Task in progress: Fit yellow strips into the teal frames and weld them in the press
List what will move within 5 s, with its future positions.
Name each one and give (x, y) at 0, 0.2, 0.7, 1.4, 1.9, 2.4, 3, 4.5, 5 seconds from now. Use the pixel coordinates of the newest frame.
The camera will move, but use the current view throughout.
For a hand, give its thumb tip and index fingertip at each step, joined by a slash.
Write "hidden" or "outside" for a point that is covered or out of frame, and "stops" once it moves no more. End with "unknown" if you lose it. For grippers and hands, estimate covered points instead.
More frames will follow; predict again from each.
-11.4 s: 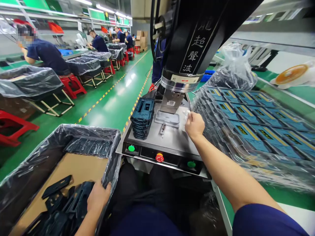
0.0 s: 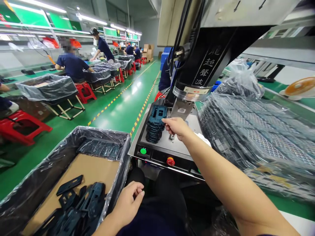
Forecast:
teal plastic frame: (157, 115) (165, 113) (194, 235) (175, 203) (179, 189) (179, 189) (176, 189) (180, 125) (178, 123)
yellow strip: hidden hidden hidden outside (206, 198) (171, 195) (174, 195) (177, 127) (175, 125)
left hand: (143, 191)/(145, 191) (143, 193)/(143, 192) (182, 208)/(176, 202) (166, 198)/(165, 193) (170, 183)/(170, 182) (169, 183)/(172, 185) (174, 196)/(169, 185) (126, 176)/(118, 165) (126, 177)/(118, 164)
right hand: (162, 119)/(166, 125) (167, 122)/(170, 127) outside outside (217, 204)/(218, 206) (179, 194)/(176, 196) (193, 189)/(192, 184) (184, 133)/(185, 124) unknown

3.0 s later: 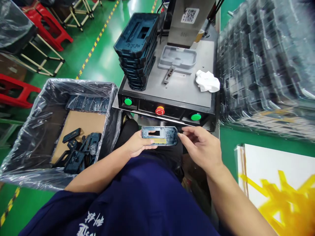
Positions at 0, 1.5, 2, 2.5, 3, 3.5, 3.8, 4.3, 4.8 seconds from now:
teal plastic frame: (159, 136) (181, 56) (178, 54) (176, 52) (180, 54) stops
yellow strip: (157, 140) (177, 61) (174, 59) (171, 57) (176, 55) (176, 55) (176, 55) hidden hidden
left hand: (157, 141)/(155, 132) (116, 127)/(106, 118) (116, 127)/(107, 118) (117, 128)/(107, 118) (116, 127)/(108, 117) (140, 118)/(134, 104) (141, 120)/(136, 106) (116, 118)/(106, 111) (115, 122)/(110, 120)
right hand: (179, 135)/(179, 130) (185, 69)/(191, 53) unknown

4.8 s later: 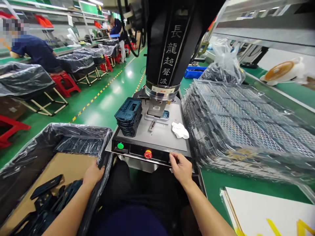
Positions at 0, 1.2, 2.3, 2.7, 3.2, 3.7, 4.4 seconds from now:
teal plastic frame: (159, 114) (155, 112) (146, 186) (145, 189) (143, 186) (141, 187) (165, 170)
yellow strip: hidden (152, 114) (146, 180) (143, 182) (143, 179) (140, 179) (163, 160)
left hand: (103, 165)/(99, 163) (103, 166)/(100, 164) (143, 175)/(141, 169) (140, 178)/(138, 174) (140, 176)/(137, 166) (134, 166)/(136, 169) (135, 166)/(134, 162)
right hand: (172, 154)/(170, 155) (157, 115)/(158, 117) (150, 176)/(151, 181) (147, 182)/(148, 183) (150, 175)/(146, 178) (150, 175)/(147, 177) (175, 193)/(175, 167)

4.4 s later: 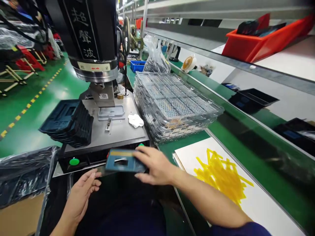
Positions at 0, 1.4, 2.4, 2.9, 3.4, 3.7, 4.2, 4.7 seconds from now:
teal plastic frame: (125, 161) hidden (146, 78) (146, 78) (146, 78) (146, 78) (146, 78) hidden
yellow strip: (122, 153) hidden (148, 77) (148, 77) (148, 77) (148, 77) (148, 77) hidden
teal plastic frame: (61, 115) (61, 115) (61, 114) (63, 125) (116, 185) (114, 185) (111, 186) (109, 186)
yellow strip: hidden hidden hidden hidden hidden hidden (179, 150) (116, 174)
left hand: (96, 173)/(97, 170) (59, 207)/(59, 204) (58, 205)/(54, 206) (50, 204)/(41, 202) (106, 188)/(104, 185) (109, 183)/(107, 181) (104, 184)/(104, 181) (103, 190)/(102, 185)
right hand: (137, 176)/(132, 155) (146, 76)/(153, 77) (66, 133)/(68, 129) (79, 148)/(78, 144) (138, 181)/(136, 178) (196, 160)/(192, 154) (183, 149)/(180, 144) (122, 170)/(125, 166)

